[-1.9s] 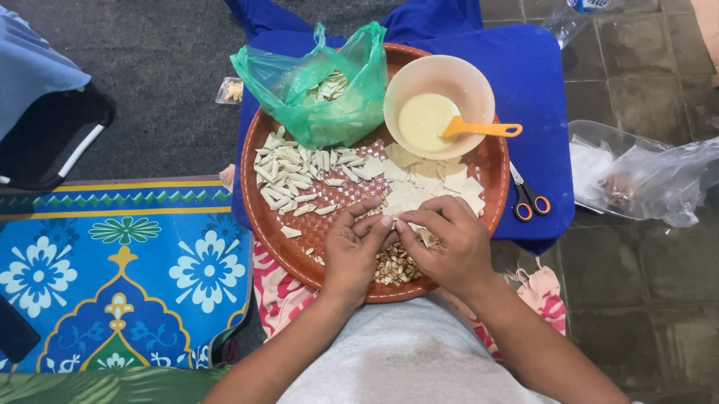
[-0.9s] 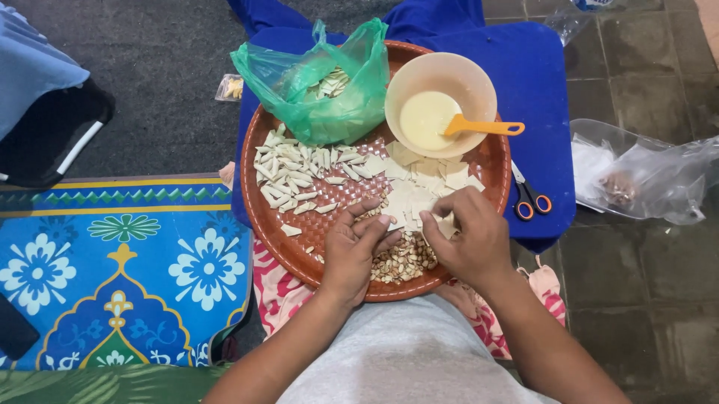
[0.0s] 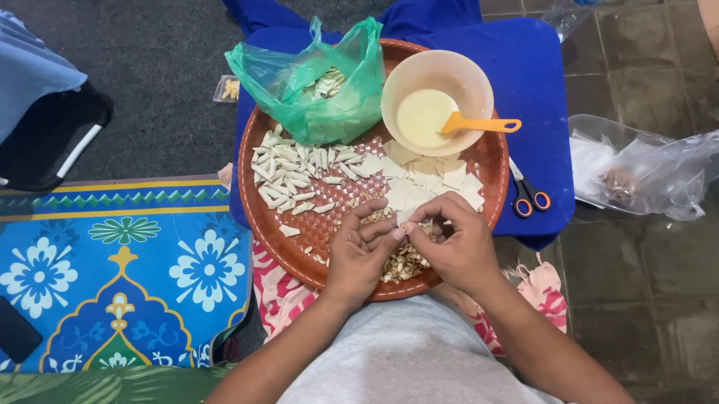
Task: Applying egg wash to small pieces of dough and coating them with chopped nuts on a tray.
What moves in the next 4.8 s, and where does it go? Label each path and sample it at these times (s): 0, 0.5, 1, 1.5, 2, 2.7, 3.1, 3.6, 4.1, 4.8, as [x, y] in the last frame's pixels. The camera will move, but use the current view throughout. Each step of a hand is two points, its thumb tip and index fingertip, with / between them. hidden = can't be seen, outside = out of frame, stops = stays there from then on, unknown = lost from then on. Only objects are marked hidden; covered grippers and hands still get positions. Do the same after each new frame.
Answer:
orange pastry brush: [480, 125] [480, 125] [480, 125] [480, 125] [480, 125] [480, 125] [480, 125] [480, 125] [476, 125] [483, 110]
small pale dough piece: [402, 228] [399, 229] [398, 224] [398, 224] [398, 228] [396, 227] [395, 228] [380, 207] [385, 165] [403, 122]
left hand: [399, 235]/[384, 203] [391, 229]/[377, 203] [389, 229]/[372, 196] [395, 236]/[372, 199] [391, 234]/[371, 198] [386, 229]/[367, 196] [386, 228]/[370, 197] [372, 206]/[355, 185] [379, 167]/[359, 153] [400, 123]/[377, 111]
right hand: [409, 229]/[413, 220] [410, 230]/[402, 222] [406, 228]/[403, 217] [409, 230]/[405, 220] [408, 232]/[405, 223] [403, 229]/[397, 219] [408, 229]/[397, 222] [458, 177]/[476, 148] [484, 130]/[492, 120] [504, 119]/[492, 105]

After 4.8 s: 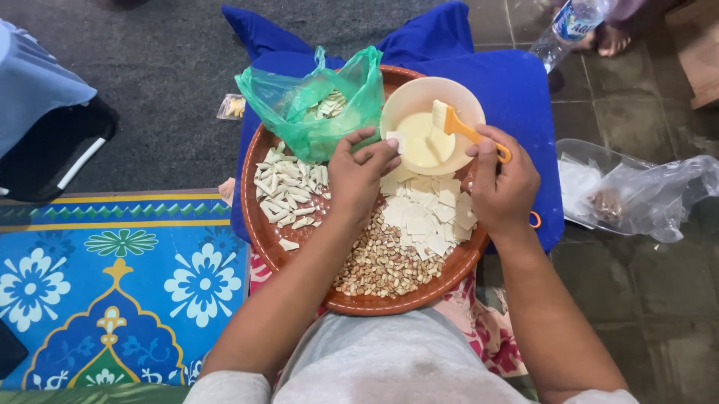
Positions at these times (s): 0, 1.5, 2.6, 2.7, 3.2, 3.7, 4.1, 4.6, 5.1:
orange pastry brush: [469, 132] [480, 146] [484, 149] [486, 150] [481, 151] stops
small pale dough piece: [395, 143] [421, 126] stops
left hand: [393, 143]/[371, 132] [417, 125]/[398, 118] stops
right hand: [488, 141]/[477, 129] [497, 161]/[487, 145] [507, 170]/[495, 153] [509, 171]/[499, 153] [500, 169]/[493, 152] [499, 168]/[490, 150] [497, 167]/[486, 149] [497, 166]/[487, 149] [503, 169]/[492, 151]

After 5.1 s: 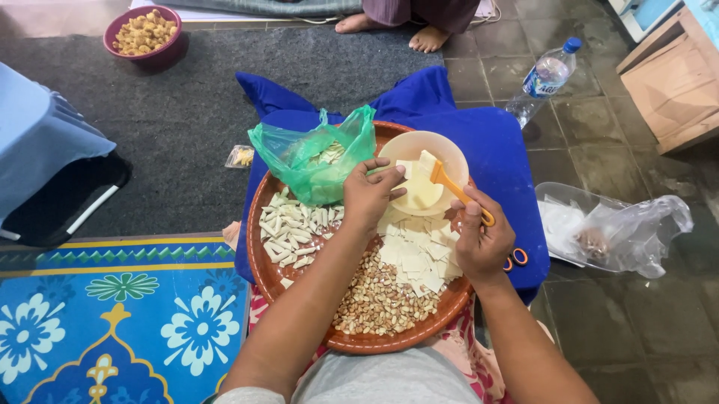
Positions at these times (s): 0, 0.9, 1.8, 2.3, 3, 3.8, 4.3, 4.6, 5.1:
small pale dough piece: [404, 169] [407, 171] [408, 175] [406, 174] [412, 180] [406, 182] [399, 200] [406, 215] [407, 215]
left hand: [400, 169]/[385, 164] [401, 170]/[387, 165] [405, 173]/[389, 167] [404, 174]/[388, 168] [408, 181]/[393, 168] [403, 181]/[387, 170] [394, 199]/[380, 195] [401, 212]/[385, 209] [402, 215]/[387, 212]
right hand: [475, 203]/[465, 188] [472, 202]/[463, 188] [462, 201]/[453, 186] [469, 201]/[460, 186] [468, 193]/[457, 190] [470, 183]/[460, 180] [446, 201]/[442, 205] [405, 226]/[407, 221] [412, 220]/[413, 217]

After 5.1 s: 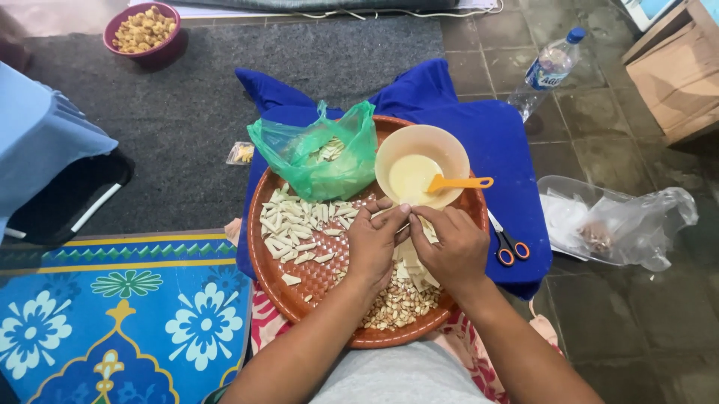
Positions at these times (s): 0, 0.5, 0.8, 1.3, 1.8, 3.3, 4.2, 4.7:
left hand: [405, 207]/[389, 205] [409, 210]/[394, 206] [409, 212]/[398, 202] [413, 214]/[399, 196] [413, 214]/[398, 194] [419, 214]/[398, 190] [419, 219]/[403, 190] [416, 229]/[396, 187]
right hand: [415, 213]/[416, 210] [417, 213]/[418, 208] [418, 209]/[420, 204] [420, 207]/[422, 202] [421, 205]/[421, 202] [421, 209]/[424, 203] [428, 217]/[433, 206] [455, 231]/[457, 224]

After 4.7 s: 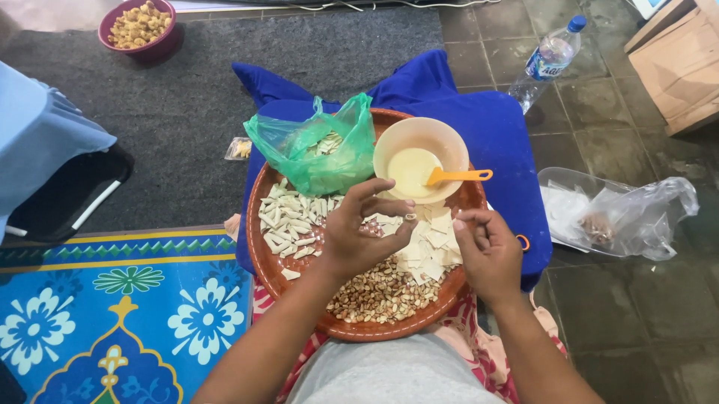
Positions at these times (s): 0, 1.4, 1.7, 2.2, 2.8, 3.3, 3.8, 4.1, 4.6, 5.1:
small pale dough piece: [410, 215] [348, 237] [336, 239] [335, 238] [334, 237] [341, 245] [345, 254] [337, 255] [321, 247] [272, 232]
left hand: [414, 223]/[393, 182] [347, 242]/[339, 223] [335, 245]/[327, 220] [334, 243]/[324, 226] [338, 236]/[328, 215] [343, 253]/[336, 226] [349, 266]/[341, 249] [336, 257]/[332, 240] [317, 245]/[310, 230] [277, 237]/[264, 221]
right hand: [454, 225]/[457, 218] [443, 243]/[444, 240] [440, 244]/[440, 240] [438, 243]/[439, 240] [436, 241]/[437, 238] [436, 240]/[436, 238] [437, 241]/[437, 238] [437, 241]/[438, 239] [435, 243]/[435, 240] [431, 241]/[431, 240]

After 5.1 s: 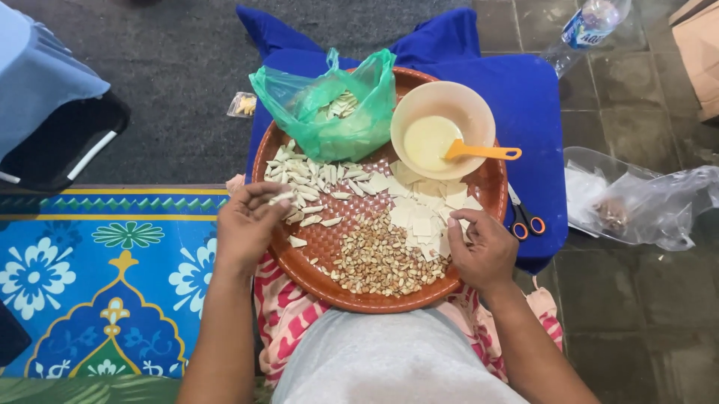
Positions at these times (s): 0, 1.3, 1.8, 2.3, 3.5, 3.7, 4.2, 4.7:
small pale dough piece: hidden hidden hidden hidden [428, 236] [429, 232] [432, 224] [441, 224]
left hand: [289, 203]/[277, 185] [346, 255]/[352, 234] [364, 259]/[370, 249] [374, 263]/[380, 250] [419, 247]/[420, 237] [419, 238]/[416, 233] [420, 229]/[419, 214] [401, 215]/[398, 199]
right hand: [451, 218]/[452, 218] [447, 220]/[448, 218] [464, 204]/[463, 189] [456, 205]/[464, 187] [437, 237]/[440, 233] [441, 231]/[443, 229] [445, 222]/[440, 213] [450, 221]/[446, 209]

